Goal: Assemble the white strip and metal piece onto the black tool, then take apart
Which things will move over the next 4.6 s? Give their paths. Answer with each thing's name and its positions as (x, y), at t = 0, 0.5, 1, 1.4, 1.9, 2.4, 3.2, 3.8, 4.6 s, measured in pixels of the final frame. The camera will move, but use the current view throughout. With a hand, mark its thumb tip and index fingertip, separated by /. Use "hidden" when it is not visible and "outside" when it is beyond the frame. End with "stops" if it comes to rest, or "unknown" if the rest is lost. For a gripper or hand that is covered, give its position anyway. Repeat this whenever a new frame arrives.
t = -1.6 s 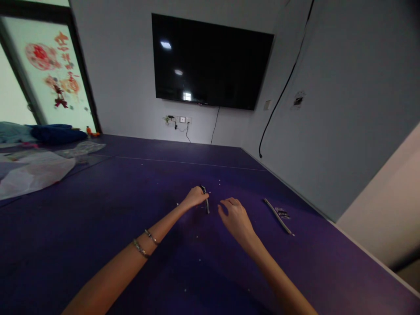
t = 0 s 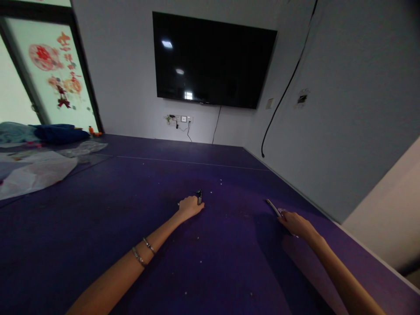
white strip: (278, 213) (245, 209) (213, 206) stops
small dark metal piece: (287, 213) (287, 213) (287, 213) (287, 213) (287, 213) (287, 213) (286, 211) (234, 200) (221, 200)
left hand: (204, 204)/(197, 207) (203, 201)/(197, 206) (197, 198)/(197, 203) (196, 197)/(196, 203) (193, 194)/(194, 202) stops
right hand: (280, 218)/(283, 222) (245, 212)/(248, 217) (213, 208)/(215, 210) (209, 205)/(213, 207) (239, 203)/(237, 200) (294, 217)/(283, 205) (291, 217)/(281, 207) (239, 205)/(233, 193) (225, 205)/(218, 193)

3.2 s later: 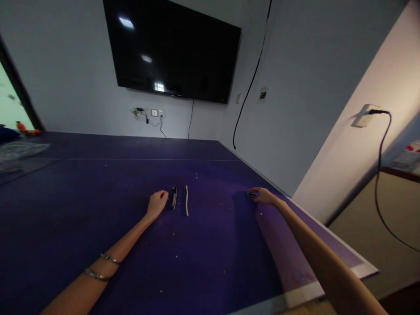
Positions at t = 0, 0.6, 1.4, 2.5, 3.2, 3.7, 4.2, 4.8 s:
small dark metal piece: (252, 195) (208, 193) (195, 194) stops
left hand: (166, 193)/(167, 200) (166, 194)/(167, 201) (165, 194)/(168, 201) (145, 189)/(148, 192) (148, 195)/(148, 190) (149, 196)/(149, 191) (148, 194)/(149, 190) (179, 194)/(174, 195)
right hand: (256, 200)/(249, 192) (213, 196)/(207, 186) (200, 198)/(193, 188) (211, 193)/(208, 188) stops

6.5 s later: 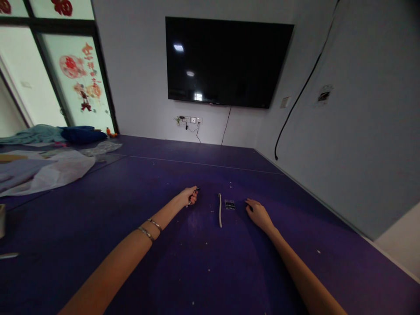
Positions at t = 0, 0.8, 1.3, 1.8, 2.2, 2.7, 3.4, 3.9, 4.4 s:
black tool with grey handle: (194, 194) (192, 197) (190, 198) (190, 198) (192, 192) (205, 196) (214, 194) stops
white strip: (220, 210) (220, 210) (220, 210) (220, 210) (220, 210) (220, 210) (219, 210) (228, 190) (237, 183)
right hand: (248, 206)/(244, 202) (248, 207)/(244, 202) (248, 206)/(244, 202) (248, 206)/(244, 202) (248, 206)/(244, 202) (248, 207)/(244, 202) (218, 212)/(222, 217) (236, 195)/(235, 203) (249, 185)/(244, 185)

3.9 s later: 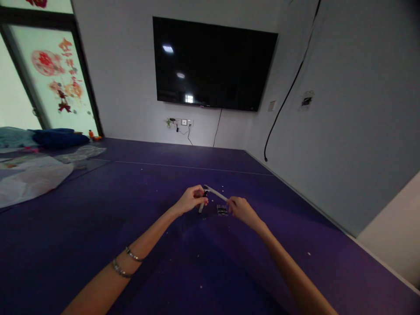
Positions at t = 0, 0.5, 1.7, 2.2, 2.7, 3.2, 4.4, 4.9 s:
black tool with grey handle: (204, 198) (206, 198) (209, 200) stops
white strip: (220, 195) (229, 188) (226, 192) (224, 195) (228, 192) (228, 193) (231, 196) (233, 197)
left hand: (209, 199)/(203, 197) (211, 203)/(206, 199) (213, 205)/(207, 202) (214, 206)/(208, 202) (215, 207)/(209, 203) stops
right hand: (228, 200)/(228, 209) (240, 191)/(235, 190) (236, 194)/(231, 192) (236, 196)/(231, 194) (238, 196)/(233, 194) (238, 196)/(233, 194) (240, 198)/(234, 196) (240, 199)/(235, 197)

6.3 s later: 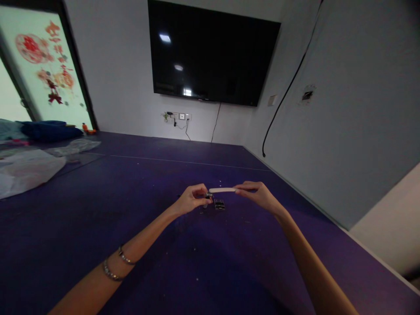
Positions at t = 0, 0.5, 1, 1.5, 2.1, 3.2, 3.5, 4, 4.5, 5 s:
black tool with grey handle: (208, 197) (208, 199) (209, 198) (209, 199) (209, 199) (208, 197) (207, 196) (204, 192) (203, 187) (202, 184)
white strip: (228, 190) (226, 192) (225, 189) (224, 191) (226, 190) (231, 191) (231, 187) (228, 179) (220, 179) (217, 199)
left hand: (213, 203)/(207, 199) (213, 204)/(208, 200) (213, 205)/(207, 200) (213, 206)/(208, 202) (213, 206)/(207, 201) (213, 203)/(207, 200) (212, 201)/(207, 198) (209, 191)/(204, 191) (206, 189)/(208, 189) (203, 189)/(206, 190)
right hand: (237, 192)/(232, 190) (237, 193)/(231, 190) (236, 192)/(231, 189) (235, 192)/(231, 189) (237, 192)/(232, 190) (239, 193)/(234, 191) (239, 191)/(235, 189) (235, 187)/(233, 188) (227, 192)/(221, 181) (219, 214)/(217, 199)

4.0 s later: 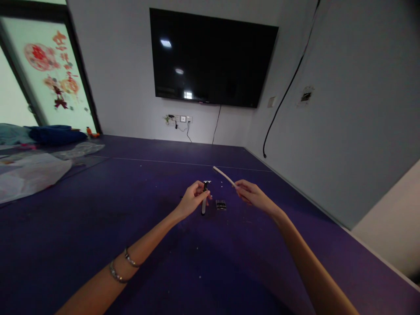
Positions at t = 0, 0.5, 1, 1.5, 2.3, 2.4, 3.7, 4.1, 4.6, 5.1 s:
white strip: (228, 179) (221, 180) (218, 199) (220, 204) (224, 198) (220, 200) (218, 207) (219, 207) (220, 206) (228, 193)
right hand: (236, 187)/(234, 188) (228, 192)/(222, 181) (221, 213)/(219, 199) (221, 215)/(222, 201) (223, 214)/(225, 200) (221, 215)/(223, 200) (221, 217)/(221, 203) (221, 217)/(221, 203) (220, 220)/(220, 205) (233, 201)/(223, 195)

